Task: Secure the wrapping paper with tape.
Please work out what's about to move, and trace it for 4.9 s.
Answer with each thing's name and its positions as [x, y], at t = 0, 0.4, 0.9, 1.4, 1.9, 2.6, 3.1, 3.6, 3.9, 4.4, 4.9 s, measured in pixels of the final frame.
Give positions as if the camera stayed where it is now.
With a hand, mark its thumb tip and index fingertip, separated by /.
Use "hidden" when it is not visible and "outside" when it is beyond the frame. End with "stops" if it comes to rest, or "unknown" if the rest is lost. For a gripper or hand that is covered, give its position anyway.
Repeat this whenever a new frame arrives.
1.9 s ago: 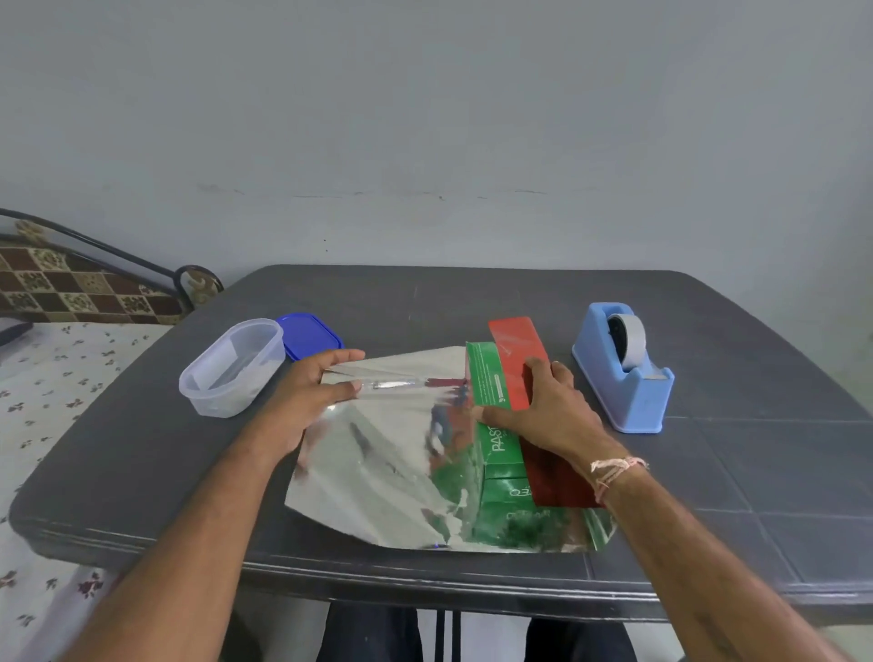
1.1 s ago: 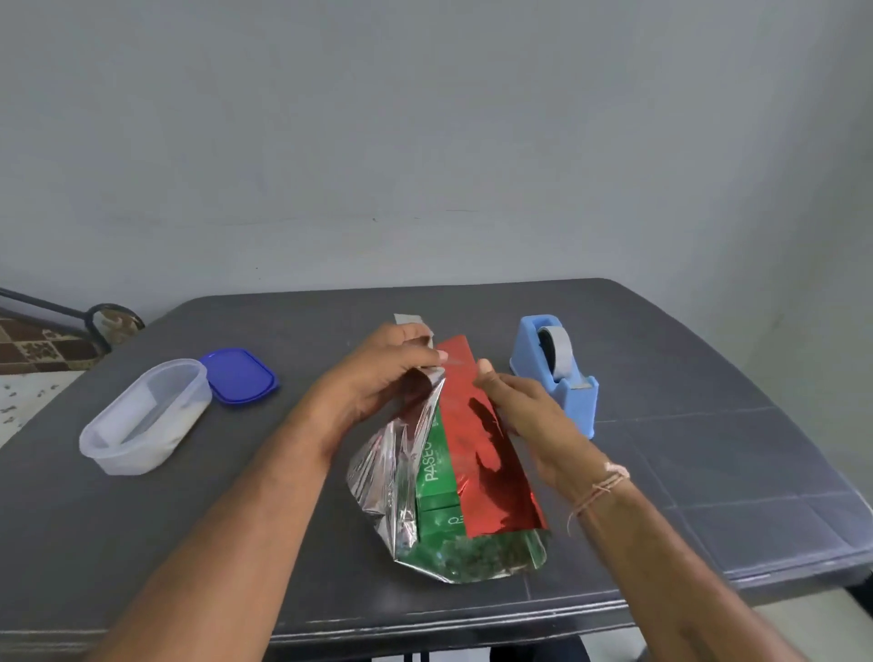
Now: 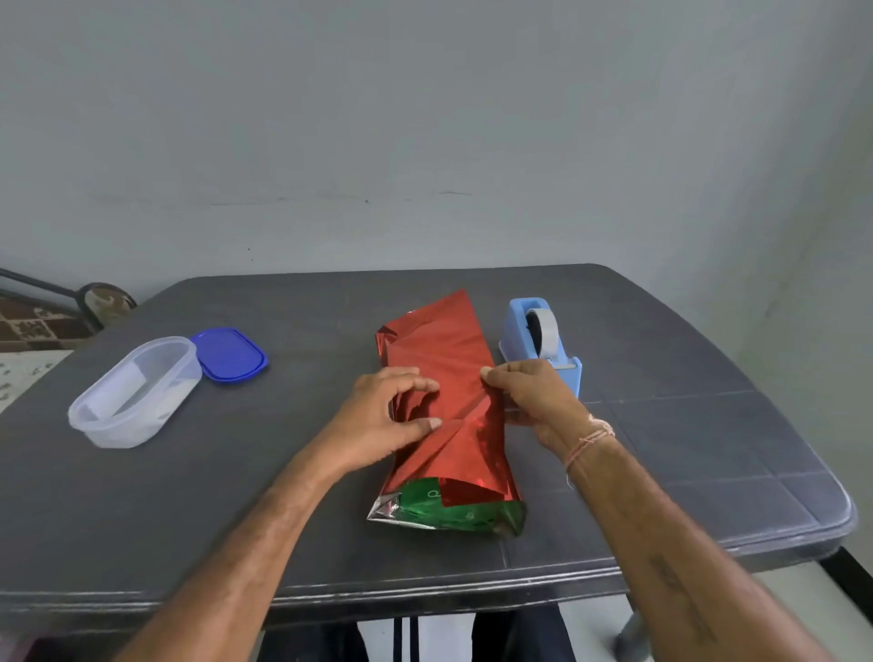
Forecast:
red and silver foil wrapping paper: [447, 410] [450, 413] [443, 417] [441, 413] [440, 419] [447, 414] [448, 420] [441, 429] stops
left hand: [438, 424]/[440, 388] [442, 415]/[442, 390] [425, 424]/[441, 392] [442, 420]/[441, 390] [429, 411]/[438, 387] [432, 412]/[439, 389] [431, 416]/[429, 381] [443, 540]/[402, 496] [406, 524]/[404, 527] [401, 530]/[402, 535] [402, 524]/[401, 524]
right hand: [478, 372]/[482, 382] [481, 393]/[488, 408] [401, 537]/[414, 446] [411, 498]/[389, 462] [408, 517]/[408, 519] [390, 536]/[391, 503] [441, 390]/[441, 374] [433, 416]/[430, 391] [430, 419]/[430, 393] stops

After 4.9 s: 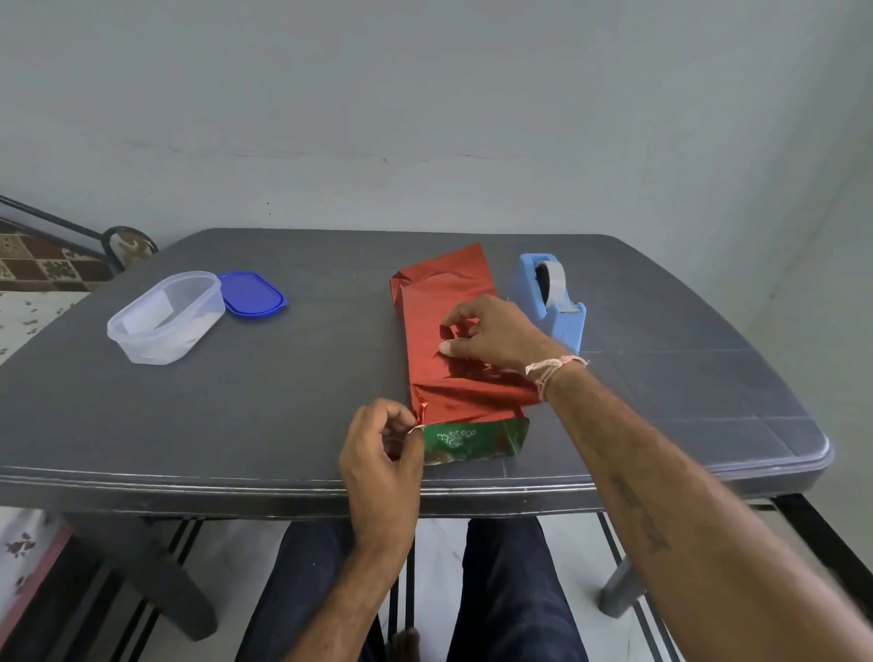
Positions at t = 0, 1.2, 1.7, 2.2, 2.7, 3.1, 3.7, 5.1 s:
left hand: [414, 430]/[415, 426] [417, 435]/[424, 432] [438, 333]/[431, 305] [392, 280]/[395, 267] [403, 258]/[408, 272] [419, 257]/[416, 276] [438, 312]/[421, 275] [411, 263]/[419, 274]
right hand: [439, 346]/[444, 324] [438, 348]/[444, 325] [446, 347]/[449, 324] [436, 320]/[433, 280] [435, 323]/[433, 274] [434, 322]/[434, 272] [439, 317]/[450, 268] [475, 308]/[490, 327]

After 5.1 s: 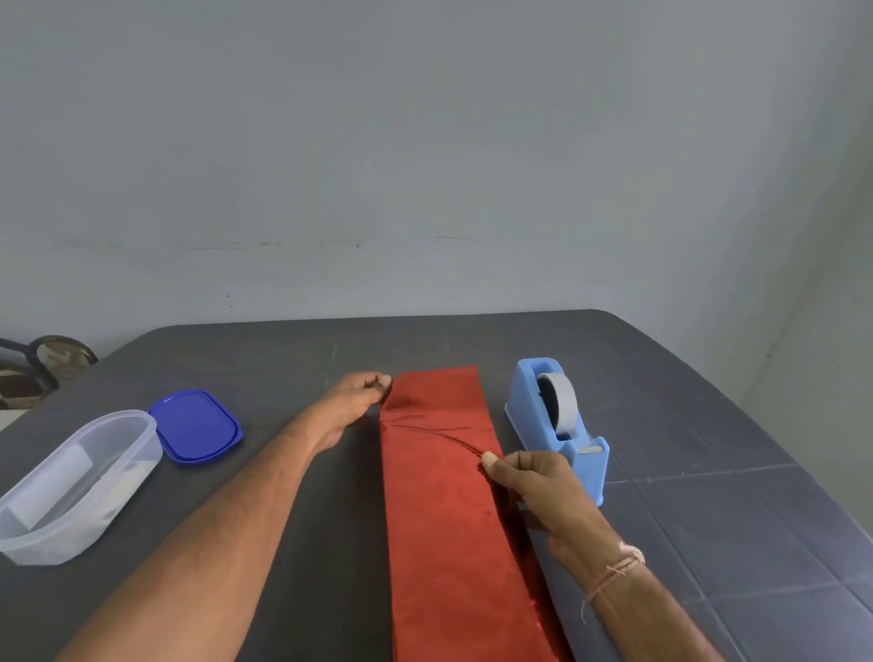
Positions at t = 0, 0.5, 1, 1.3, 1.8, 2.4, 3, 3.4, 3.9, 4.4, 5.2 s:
red and silver foil wrapping paper: [447, 502] [446, 513] [449, 528] [449, 529] [425, 519] [413, 528] [418, 511] stops
long green box: hidden hidden hidden hidden hidden [419, 649] [432, 615] [429, 615] [431, 609] stops
left hand: [393, 383]/[403, 396] [383, 371]/[380, 374] [449, 466]/[405, 416] [447, 464]/[402, 415] [404, 459]/[372, 420] [382, 494]/[369, 428] [391, 477]/[385, 424] [395, 479]/[385, 417] stops
right hand: [476, 456]/[497, 486] [478, 457]/[498, 485] [478, 459]/[478, 486] [475, 459]/[477, 485] [441, 432]/[460, 461] [368, 436]/[404, 456] [383, 426]/[409, 438] [481, 415]/[487, 404] [576, 429]/[590, 440] [578, 436]/[583, 437] [584, 421]/[588, 434]

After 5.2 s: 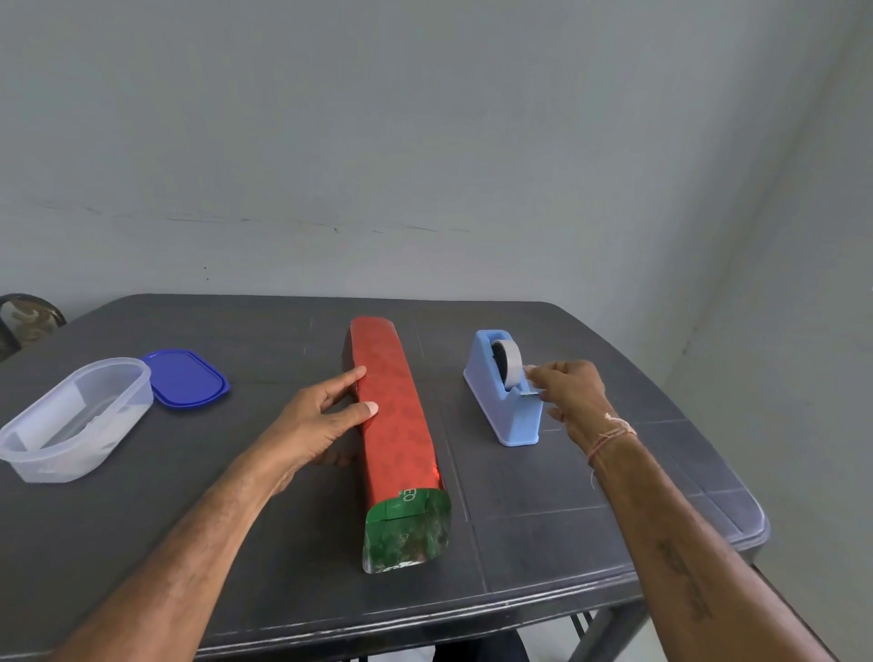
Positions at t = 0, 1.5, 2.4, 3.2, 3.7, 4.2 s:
piece of clear tape: hidden [531, 399] [526, 420] [369, 373] [370, 383] [375, 386]
right hand: [528, 372]/[530, 381] [531, 401]/[528, 414] [521, 421]/[513, 440] [361, 373]/[383, 378] [367, 389]/[395, 382] [389, 378]/[430, 360]

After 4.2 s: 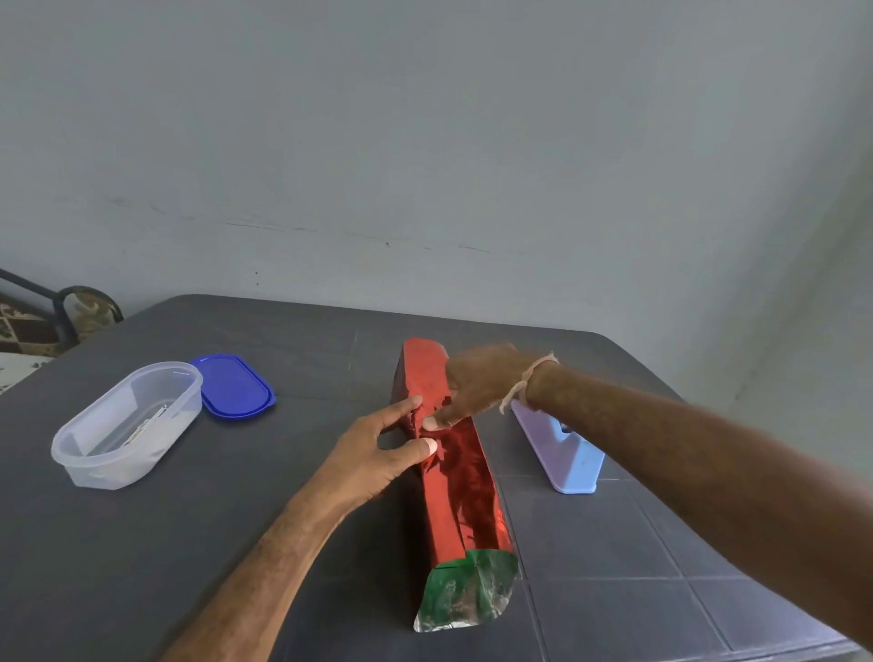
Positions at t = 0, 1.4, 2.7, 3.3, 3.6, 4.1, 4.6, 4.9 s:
red and silver foil wrapping paper: [453, 472] [451, 471] [452, 474] [453, 472] [454, 473] [456, 473] [451, 457] [450, 450]
piece of clear tape: hidden hidden [592, 443] [589, 448] [589, 473] [488, 383] [440, 368] [428, 369]
left hand: [435, 440]/[421, 389] [435, 442]/[428, 393] [437, 439]/[429, 390] [436, 439]/[428, 392] [436, 441]/[431, 394] [426, 402]/[430, 394] [431, 397]/[425, 365] [429, 400]/[424, 357]
right hand: [447, 410]/[493, 396] [583, 422]/[591, 437] [594, 450]/[585, 463] [588, 462]/[581, 468] [584, 475]/[577, 484] [495, 390]/[495, 399] [448, 364]/[454, 372] [435, 360]/[444, 366]

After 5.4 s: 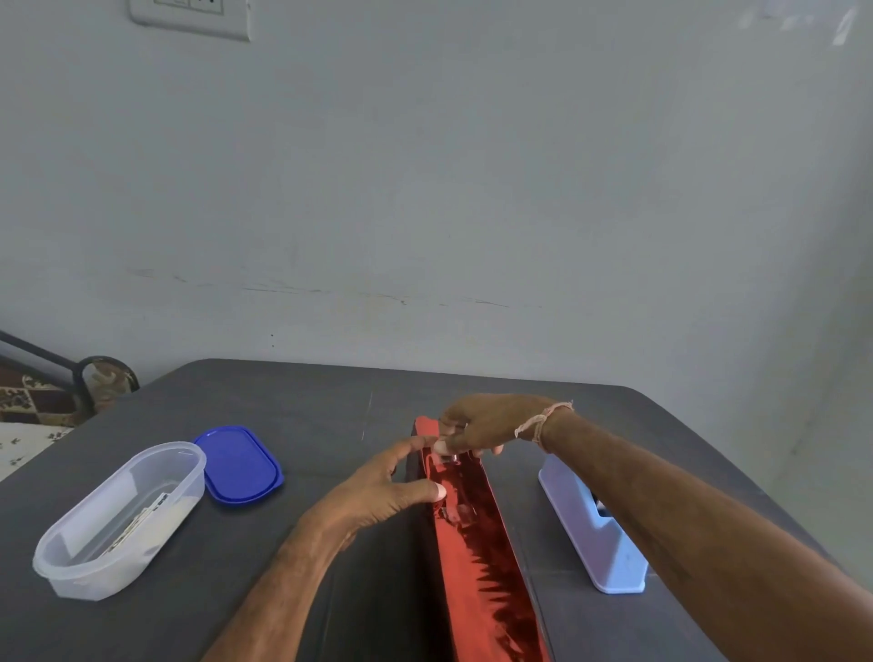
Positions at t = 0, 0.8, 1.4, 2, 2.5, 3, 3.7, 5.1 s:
red and silver foil wrapping paper: [472, 546] [472, 545] [470, 544] [474, 557] [483, 588] [484, 592] stops
left hand: [450, 487]/[441, 434] [447, 489]/[442, 436] [451, 486]/[441, 432] [447, 481]/[429, 443] [455, 557]/[456, 516] [471, 586]/[459, 511] [473, 586]/[458, 506] [470, 582]/[455, 504]
right hand: [435, 443]/[447, 447] [427, 456]/[464, 432] [449, 442]/[470, 420] [463, 467]/[483, 449] [477, 508]/[492, 493] [631, 505]/[646, 512] [630, 513]/[635, 522] [641, 554]/[630, 566]

